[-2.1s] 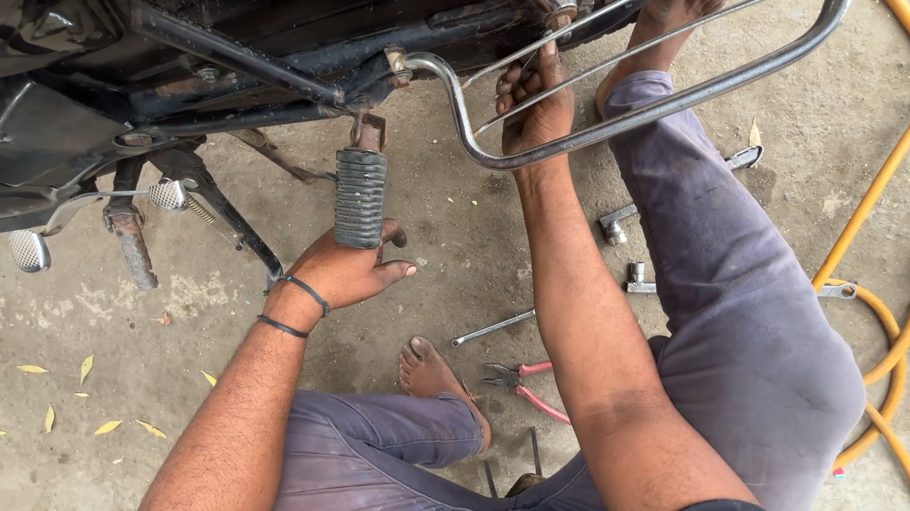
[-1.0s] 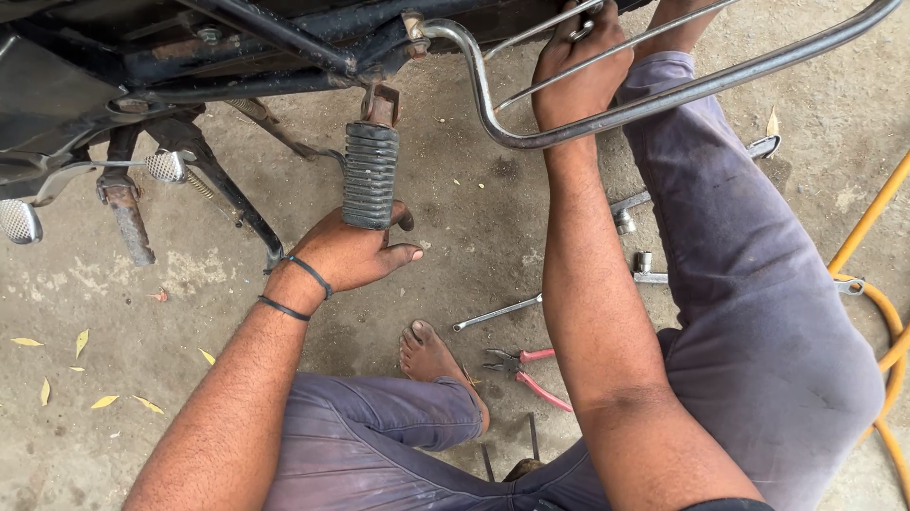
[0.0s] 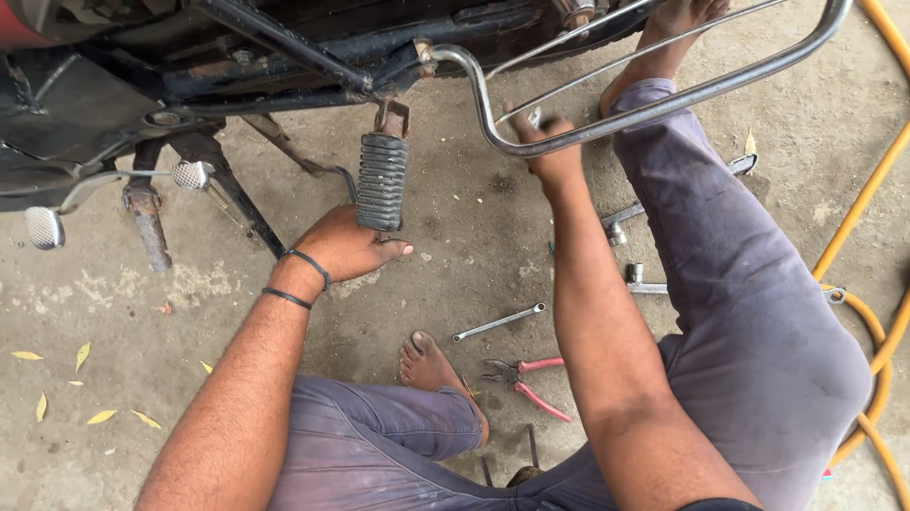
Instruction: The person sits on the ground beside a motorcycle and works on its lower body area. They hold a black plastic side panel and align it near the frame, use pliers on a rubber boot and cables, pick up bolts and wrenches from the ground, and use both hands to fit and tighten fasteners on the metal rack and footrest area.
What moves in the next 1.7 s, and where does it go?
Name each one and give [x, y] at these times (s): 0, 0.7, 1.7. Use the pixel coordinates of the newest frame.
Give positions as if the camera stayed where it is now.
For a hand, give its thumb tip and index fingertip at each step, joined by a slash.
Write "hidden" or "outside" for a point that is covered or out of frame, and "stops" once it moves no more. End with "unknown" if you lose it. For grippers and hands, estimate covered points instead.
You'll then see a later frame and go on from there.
small open-end wrench: [535, 118] hidden [513, 104]
left hand: [409, 253]/[382, 243] [415, 258]/[396, 240] [415, 255]/[401, 232]
right hand: [524, 92]/[534, 116] [565, 48]/[583, 68] [543, 74]/[507, 99]

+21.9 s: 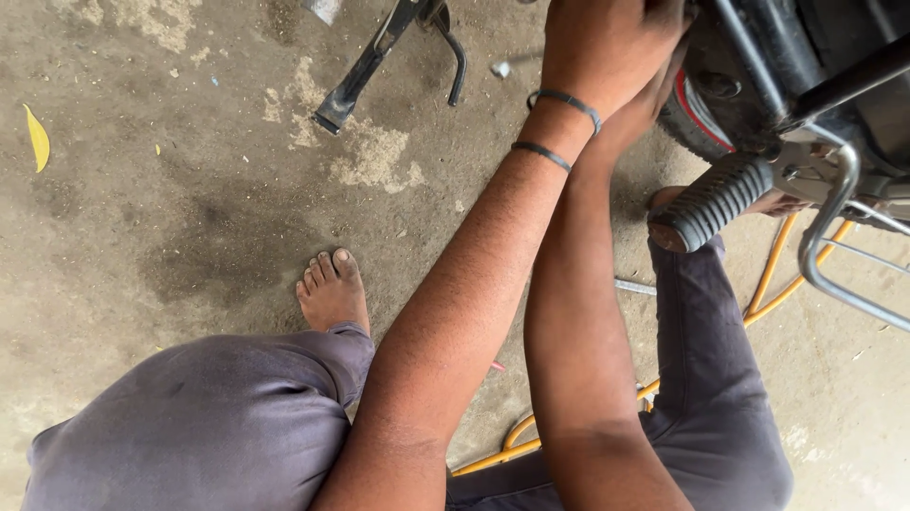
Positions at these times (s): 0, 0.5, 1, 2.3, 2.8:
right hand: [624, 30]/[693, 4] [689, 6]/[674, 10] [680, 36]/[657, 7] [664, 101]/[654, 71] [732, 103]/[731, 99]

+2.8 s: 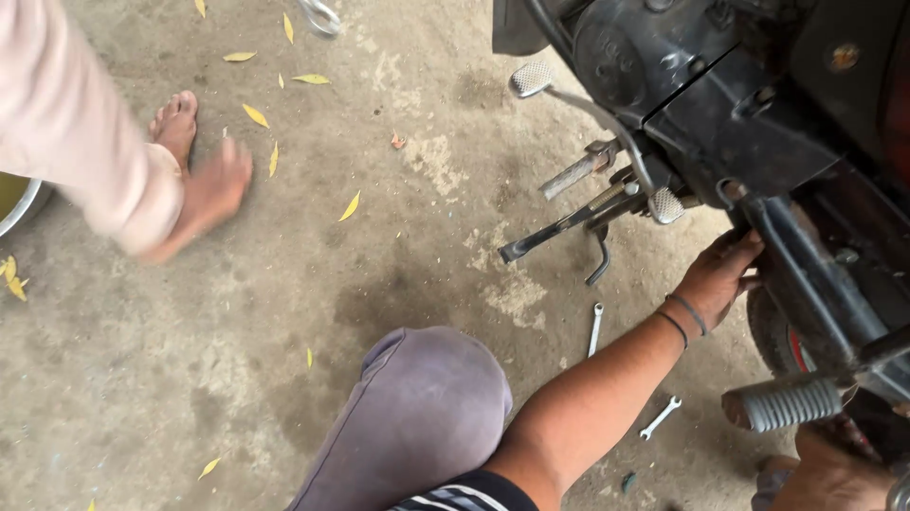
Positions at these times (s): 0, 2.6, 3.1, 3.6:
right hand: [852, 391]/[852, 388] [802, 299]/[824, 292] [797, 291]/[812, 296] [798, 274]/[803, 275]

